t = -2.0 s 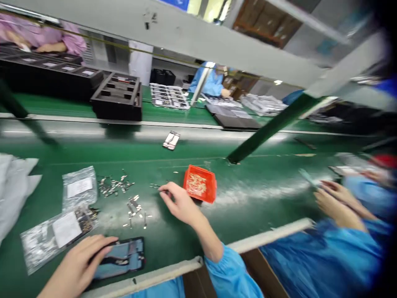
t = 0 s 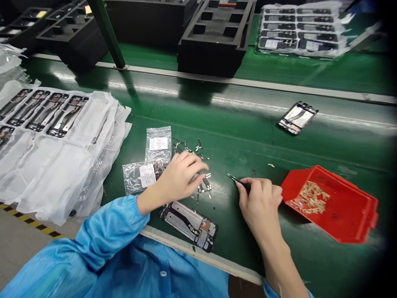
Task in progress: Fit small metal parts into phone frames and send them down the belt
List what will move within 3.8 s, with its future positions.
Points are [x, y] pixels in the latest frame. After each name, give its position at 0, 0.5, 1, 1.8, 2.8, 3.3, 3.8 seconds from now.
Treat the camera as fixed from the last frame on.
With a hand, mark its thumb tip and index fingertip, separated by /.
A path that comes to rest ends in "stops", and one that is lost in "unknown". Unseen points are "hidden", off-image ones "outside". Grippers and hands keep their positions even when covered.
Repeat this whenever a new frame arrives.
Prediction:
black phone frame: [189, 225] [194, 229] [194, 229] [201, 230] [194, 238] [192, 234] [194, 224]
black tweezers: [243, 185] [216, 224] [228, 226] [252, 230] stops
left hand: [204, 179]/[204, 175] [181, 240]/[187, 207] [188, 222]/[189, 213] [183, 221]/[188, 222] [175, 227]/[189, 229] [176, 224]/[190, 225] [184, 217]/[194, 216]
right hand: [238, 185]/[242, 181] [218, 221]/[209, 217] [215, 235]/[207, 228] [229, 230]/[228, 223] [210, 242]/[211, 240] [210, 242]/[202, 235] [212, 227]/[206, 226]

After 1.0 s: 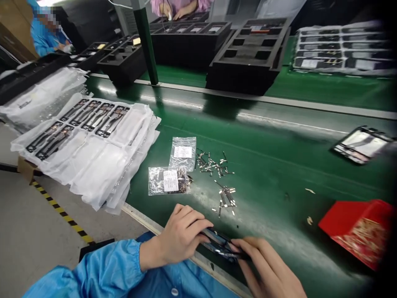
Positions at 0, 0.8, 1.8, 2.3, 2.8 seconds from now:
black phone frame: [218, 243] [227, 245] [220, 252] [217, 247] [219, 237]
black tweezers: [260, 247] [292, 258] stops
left hand: [211, 235]/[212, 226] [207, 231]/[214, 233] [198, 236]/[214, 240] [199, 233]/[215, 236] [209, 227]/[220, 228]
right hand: [242, 255]/[233, 246] [259, 255]/[258, 246] [236, 262]/[237, 259] [236, 261]/[228, 252] [239, 245]/[232, 242]

